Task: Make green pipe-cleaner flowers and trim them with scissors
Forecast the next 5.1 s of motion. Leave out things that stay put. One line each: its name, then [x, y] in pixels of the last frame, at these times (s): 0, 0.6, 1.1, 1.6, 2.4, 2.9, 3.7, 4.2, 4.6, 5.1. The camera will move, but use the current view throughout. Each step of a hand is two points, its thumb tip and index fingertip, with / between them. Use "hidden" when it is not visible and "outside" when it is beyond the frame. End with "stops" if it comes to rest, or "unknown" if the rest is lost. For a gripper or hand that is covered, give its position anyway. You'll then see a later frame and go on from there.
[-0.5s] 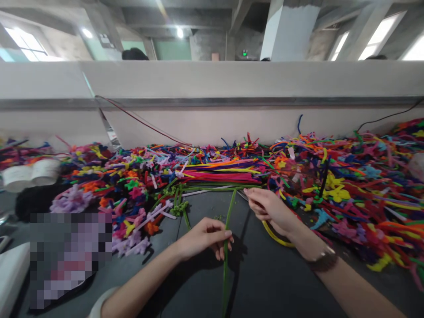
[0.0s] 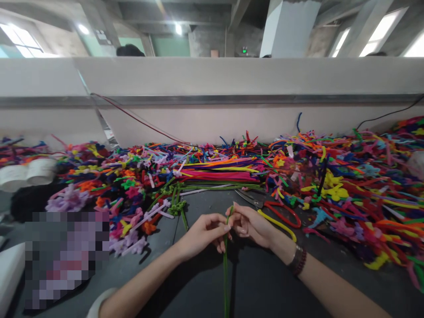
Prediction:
green pipe cleaner: [225, 256] [223, 259] [233, 260] [235, 261] [247, 262] [238, 263] [244, 262] [245, 264] [252, 243] [250, 233]
left hand: [232, 227]/[233, 232] [228, 219]/[224, 221] [227, 222]/[219, 212] [224, 220]/[222, 221] [224, 221]/[224, 226] [223, 218]/[221, 225] [224, 224]/[222, 229] [223, 223]/[224, 234] [225, 227]/[224, 235] [222, 220]/[222, 234]
right hand: [234, 203]/[228, 214] [231, 218]/[228, 218] [227, 227]/[222, 226] [230, 220]/[225, 220] [228, 224]/[222, 224] [224, 225]/[221, 217] [227, 221]/[229, 225] [226, 225]/[225, 230] [226, 222]/[228, 229] [227, 224]/[224, 228]

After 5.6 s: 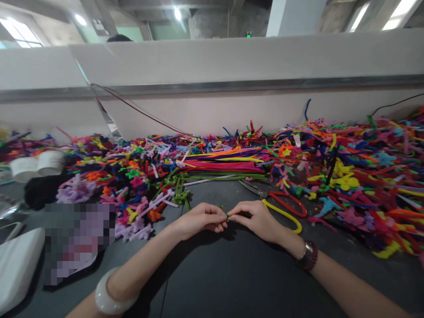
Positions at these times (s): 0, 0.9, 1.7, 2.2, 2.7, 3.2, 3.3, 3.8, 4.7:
green pipe cleaner: [256, 221] [264, 239] [268, 241] [268, 240] [267, 244] [266, 248] stops
left hand: [228, 218]/[229, 223] [227, 207]/[226, 223] [230, 213]/[227, 225] [230, 214]/[228, 226] [230, 216]/[227, 228] [231, 218]/[229, 231] [231, 217]/[228, 232] [232, 216]/[227, 234] [232, 214]/[227, 231]
right hand: [231, 217]/[228, 219] [232, 212]/[227, 212] [231, 213]/[232, 217] [233, 211]/[235, 218] [233, 216]/[233, 222] stops

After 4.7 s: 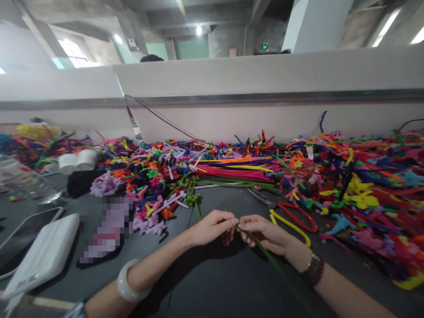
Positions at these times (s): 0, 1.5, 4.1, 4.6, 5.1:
green pipe cleaner: [269, 257] [282, 257] [271, 249] [271, 248] [278, 254]
left hand: [239, 220]/[233, 236] [235, 226]/[239, 223] unknown
right hand: [240, 228]/[241, 230] [239, 226]/[245, 229] [237, 224]/[246, 228] [238, 224]/[246, 228] [241, 218]/[247, 222]

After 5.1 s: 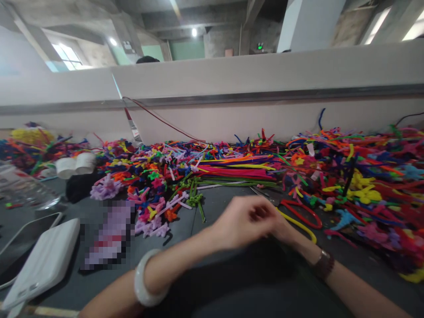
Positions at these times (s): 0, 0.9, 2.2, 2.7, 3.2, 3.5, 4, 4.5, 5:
green pipe cleaner: [286, 252] [265, 250] [248, 200] [256, 195] [265, 195] [299, 221] [290, 239] [289, 244] [285, 249]
left hand: [285, 227]/[285, 226] [236, 203]/[236, 201] [248, 233]/[246, 244] [248, 231]/[245, 242] [248, 240]/[244, 250] [250, 248]/[245, 257] [249, 246]/[248, 254] [248, 233]/[245, 243] [248, 228]/[246, 238]
right hand: [247, 217]/[252, 220] [247, 219]/[241, 222] [245, 217]/[250, 217] [248, 224]/[249, 230] [249, 219]/[250, 235] [252, 233]/[255, 242] [253, 235]/[261, 245] [250, 226]/[250, 232] [248, 222]/[248, 227]

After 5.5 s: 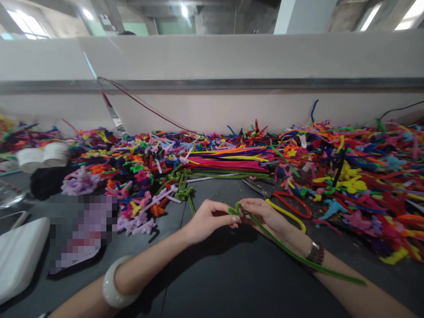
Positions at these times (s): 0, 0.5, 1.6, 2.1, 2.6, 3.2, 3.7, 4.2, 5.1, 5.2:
green pipe cleaner: [275, 240] [240, 246] [202, 237] [206, 239] [198, 236] [199, 240] [192, 237] [206, 236] stops
left hand: [241, 219]/[240, 224] [239, 216]/[239, 223] [236, 211]/[236, 216] [231, 222]/[237, 224] [229, 217]/[229, 224] [231, 221]/[233, 227] [233, 219]/[226, 228] [229, 224]/[230, 229] [237, 217]/[234, 224] [237, 218]/[236, 223]
right hand: [241, 208]/[239, 208] [239, 210]/[239, 209] [238, 202]/[239, 209] [237, 219]/[238, 226] [236, 218]/[235, 225] [237, 219]/[240, 227] [237, 217]/[233, 223] [235, 216]/[243, 228] [235, 209]/[238, 215] [235, 209]/[239, 215]

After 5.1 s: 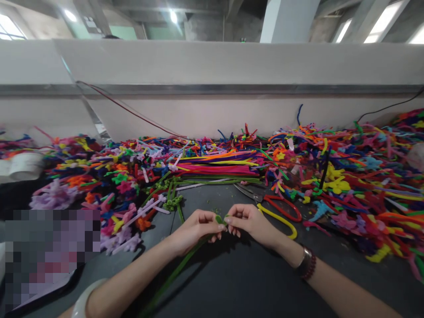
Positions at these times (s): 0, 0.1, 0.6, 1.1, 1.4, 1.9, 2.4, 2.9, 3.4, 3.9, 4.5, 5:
green pipe cleaner: [193, 252] [194, 252] [213, 252] [216, 252] [222, 253] [243, 252] [243, 208] [228, 211] [244, 206] [236, 205] [241, 206] [245, 205]
left hand: [227, 227]/[224, 233] [227, 228]/[227, 232] [227, 226]/[227, 226] [226, 225]/[222, 231] [223, 218]/[218, 227] [221, 213]/[220, 220] [224, 218]/[222, 228] [230, 244]/[227, 254] [226, 221]/[228, 226] [228, 231]/[226, 241] [225, 221]/[226, 233] [225, 217]/[225, 227]
right hand: [224, 218]/[228, 223] [224, 218]/[229, 223] [226, 213]/[226, 217] [225, 217]/[222, 218] [226, 231]/[215, 227] [229, 225]/[220, 225] [226, 215]/[226, 216] [227, 241]/[227, 240] [226, 218]/[227, 217] [227, 225]/[228, 223] [230, 223]/[229, 226] [228, 217]/[231, 216]

